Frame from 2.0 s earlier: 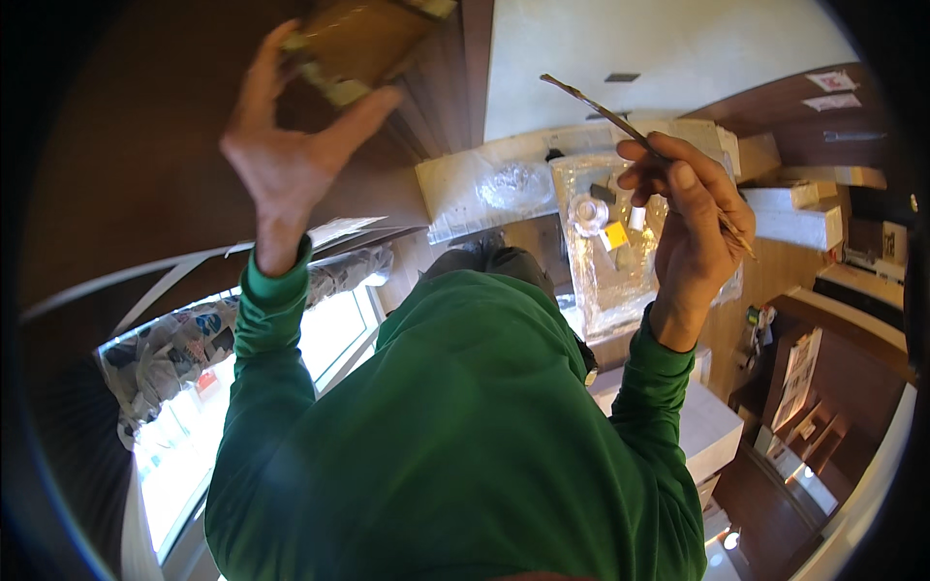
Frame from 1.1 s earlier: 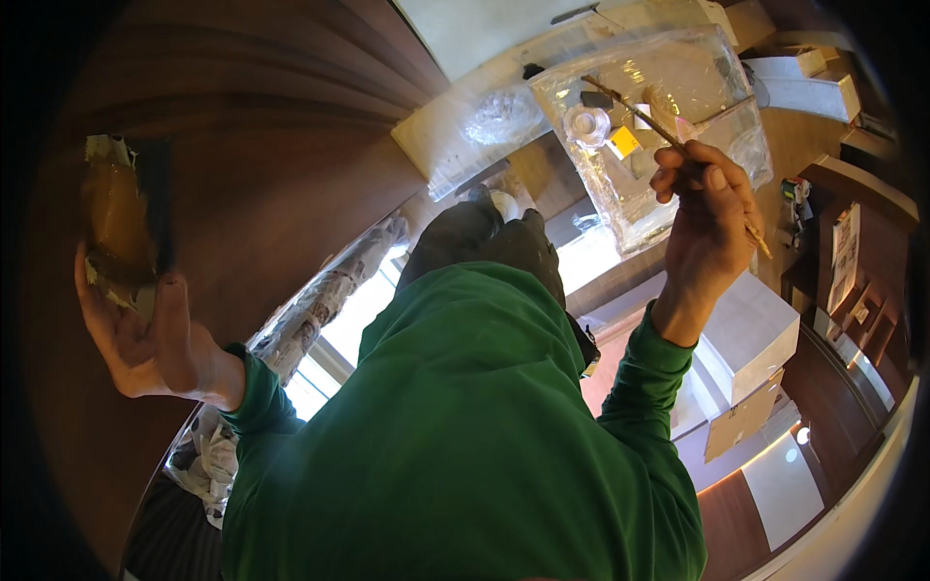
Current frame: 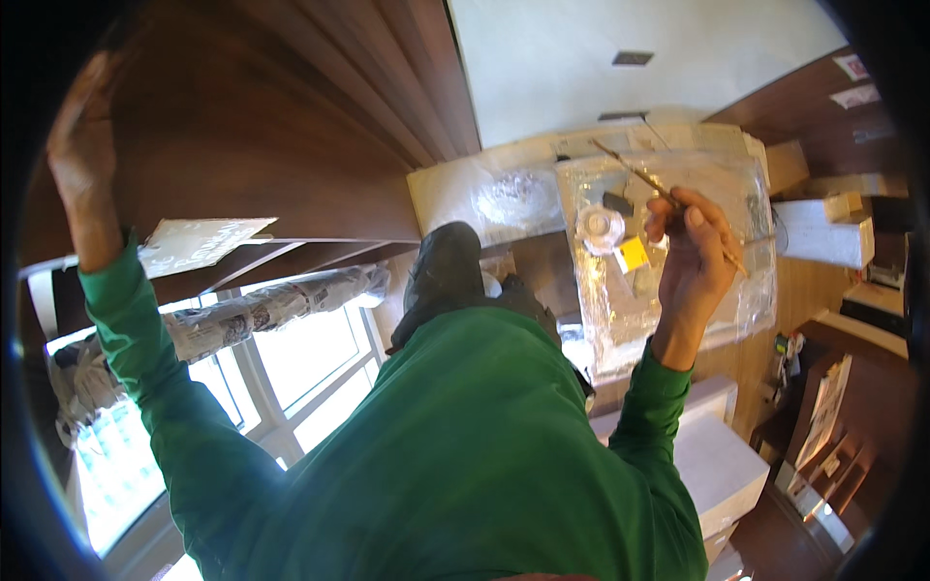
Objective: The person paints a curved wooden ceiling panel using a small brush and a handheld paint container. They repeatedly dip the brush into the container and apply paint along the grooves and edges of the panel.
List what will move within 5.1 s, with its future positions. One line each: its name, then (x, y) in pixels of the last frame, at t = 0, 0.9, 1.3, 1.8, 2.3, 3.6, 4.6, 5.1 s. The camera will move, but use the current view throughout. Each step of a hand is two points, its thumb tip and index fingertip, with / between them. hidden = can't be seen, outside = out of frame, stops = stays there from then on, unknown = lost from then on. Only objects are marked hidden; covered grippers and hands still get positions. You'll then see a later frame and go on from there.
small square container of brown paint: (124, 41) (170, 60) (292, 195) (311, 166) (294, 110) (278, 284) (278, 258) (281, 256)
thin paintbrush: (674, 202) (643, 175) (457, 207) (452, 210) (460, 137) hidden hidden hidden
right hand: (695, 212)/(675, 185) (675, 188)/(648, 159) (485, 220)/(458, 182) (484, 240)/(466, 203) (475, 154)/(442, 134) unknown

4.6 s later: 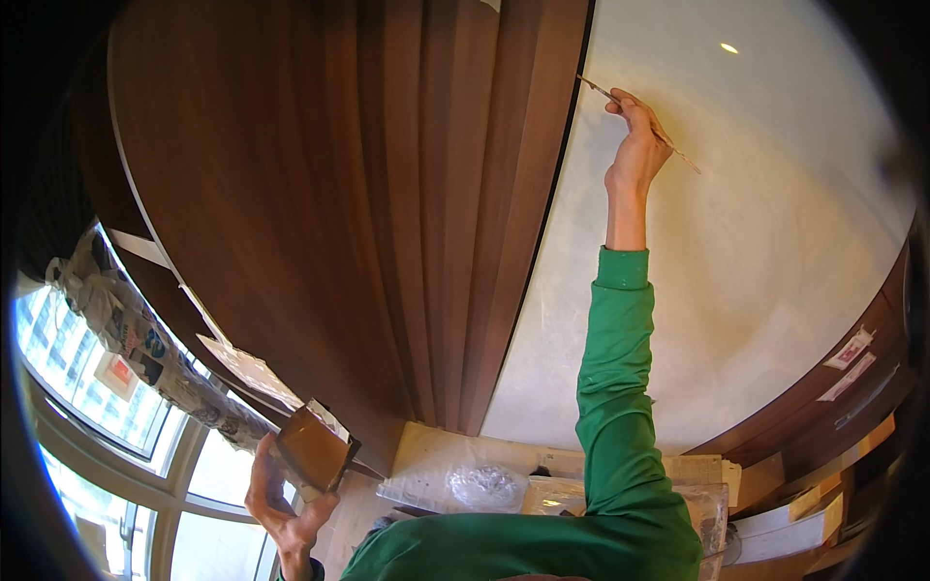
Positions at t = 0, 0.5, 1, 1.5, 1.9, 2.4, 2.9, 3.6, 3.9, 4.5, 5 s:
small square container of brown paint: (314, 449) (316, 448) (317, 451) (320, 451) (325, 448) (327, 446) (369, 406) (338, 403) (317, 426) (298, 432) (298, 427)
thin paintbrush: (639, 119) (641, 117) (642, 116) (644, 118) (642, 127) (537, 304) (479, 412) (563, 368) (493, 0) outside outside
left hand: (330, 495)/(272, 428) (330, 498)/(274, 431) (332, 498)/(277, 433) (333, 499)/(279, 435) (337, 498)/(288, 434) (342, 492)/(298, 430) (376, 448)/(334, 383) (340, 450)/(306, 376) (320, 475)/(288, 401) (301, 483)/(275, 414) (300, 477)/(279, 408)
right hand: (629, 101)/(613, 90) (628, 98)/(614, 88) (629, 97)/(615, 87) (630, 98)/(617, 88) (630, 107)/(617, 100) (530, 297)/(514, 294) (457, 412)/(441, 400) (553, 353)/(528, 346) outside outside outside

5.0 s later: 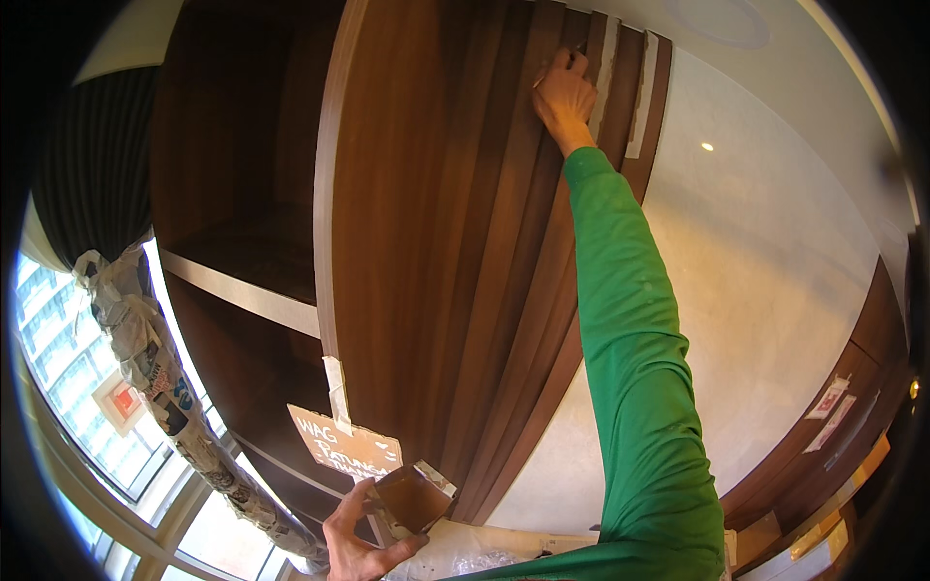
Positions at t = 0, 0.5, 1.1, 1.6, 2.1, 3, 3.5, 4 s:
small square container of brown paint: (413, 500) (412, 498) (411, 499) (410, 500) (410, 501) (409, 504) (408, 515) (402, 532)
thin paintbrush: (557, 67) (559, 66) (562, 67) (562, 69) (562, 74) (560, 91) (603, 372) (595, 462)
left hand: (423, 543)/(381, 484) (421, 541)/(380, 484) (422, 541)/(379, 483) (420, 540)/(377, 484) (420, 541)/(376, 486) (421, 545)/(376, 489) (415, 555)/(373, 496) (395, 572)/(372, 505)
right hand: (536, 72)/(565, 54) (539, 72)/(566, 55) (544, 66)/(565, 57) (549, 63)/(566, 58) (548, 71)/(565, 65) (548, 84)/(566, 72) (594, 356)/(592, 333) (591, 452)/(585, 440)

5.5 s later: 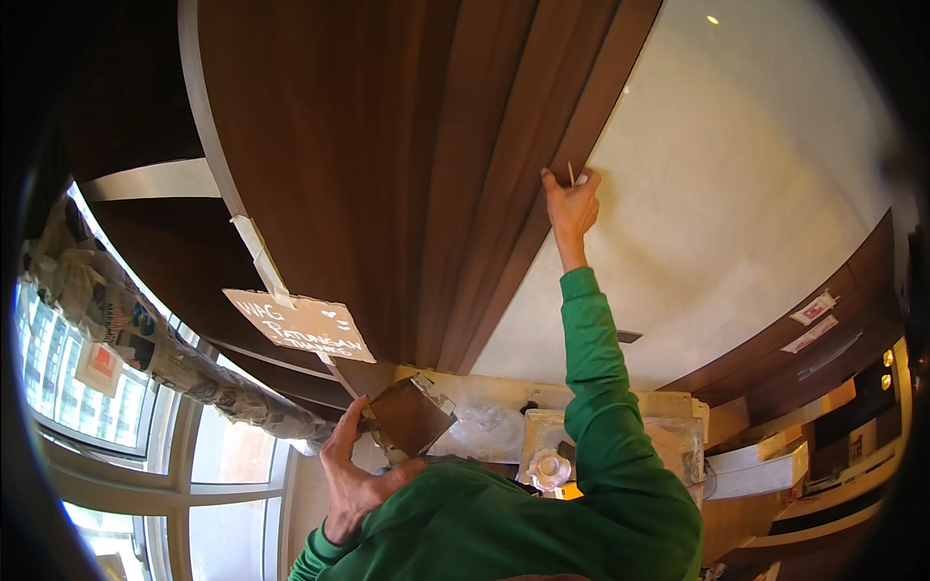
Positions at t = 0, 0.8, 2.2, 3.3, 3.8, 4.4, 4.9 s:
small square container of brown paint: (411, 417) (411, 424) (424, 435) (438, 431) stops
thin paintbrush: (574, 189) (549, 243) (499, 270) (549, 272) (552, 262) (533, 293) (549, 297)
left hand: (418, 465)/(369, 399) (417, 470)/(372, 404) (439, 479)/(381, 416) (453, 473)/(398, 422) stops
right hand: (546, 170)/(584, 174) (525, 218)/(559, 218) (484, 251)/(519, 226) (526, 271)/(518, 228) (528, 260)/(519, 221) (516, 285)/(510, 273) (536, 285)/(533, 274)

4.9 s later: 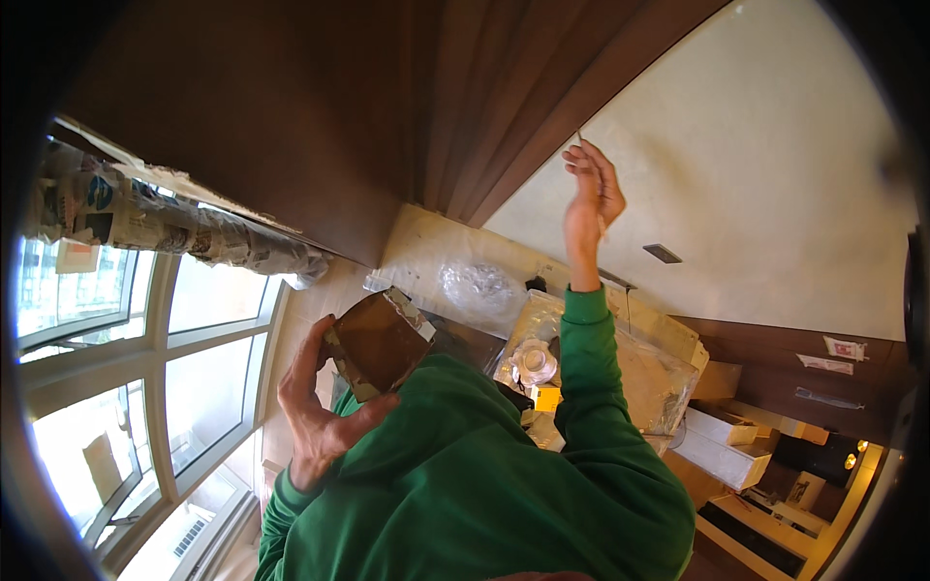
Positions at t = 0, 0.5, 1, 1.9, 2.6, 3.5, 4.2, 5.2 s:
thin paintbrush: (594, 182) (555, 135) (556, 134) (558, 134) (562, 136) (558, 143) (556, 140) (558, 150)
left hand: (391, 398)/(331, 315) (379, 403)/(317, 317) stops
right hand: (582, 160)/(582, 144) (544, 126)/(548, 116) (545, 125)/(550, 116) (547, 127)/(552, 119) (550, 127)/(556, 119) (548, 132)/(553, 123) stops

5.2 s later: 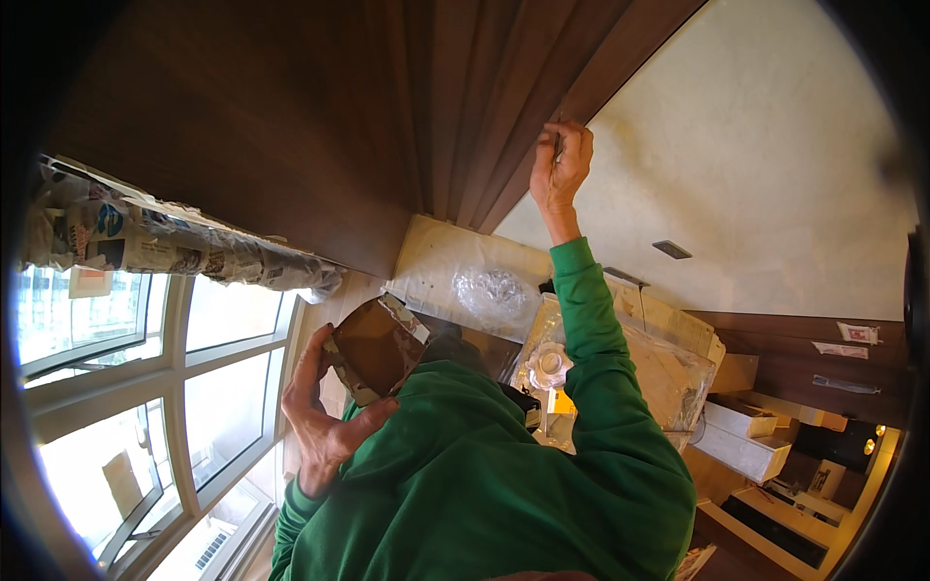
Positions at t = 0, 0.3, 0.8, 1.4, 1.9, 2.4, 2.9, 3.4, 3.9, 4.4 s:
small square container of brown paint: (378, 347) (377, 338) (378, 337) (378, 338) (380, 339) (391, 339) (403, 338) (406, 338) (423, 323) (383, 331)
thin paintbrush: (557, 148) (561, 135) (559, 143) (558, 141) (547, 157) (529, 164) (517, 149) (527, 173) (579, 236) (629, 146)
right hand: (545, 135)/(549, 126) (547, 128)/(552, 118) (548, 131)/(551, 121) (547, 127)/(550, 118) (538, 147)/(539, 138) (508, 146)/(531, 111) (493, 140)/(526, 100) (502, 150)/(515, 127) (573, 221)/(563, 210) (640, 100)/(583, 93)

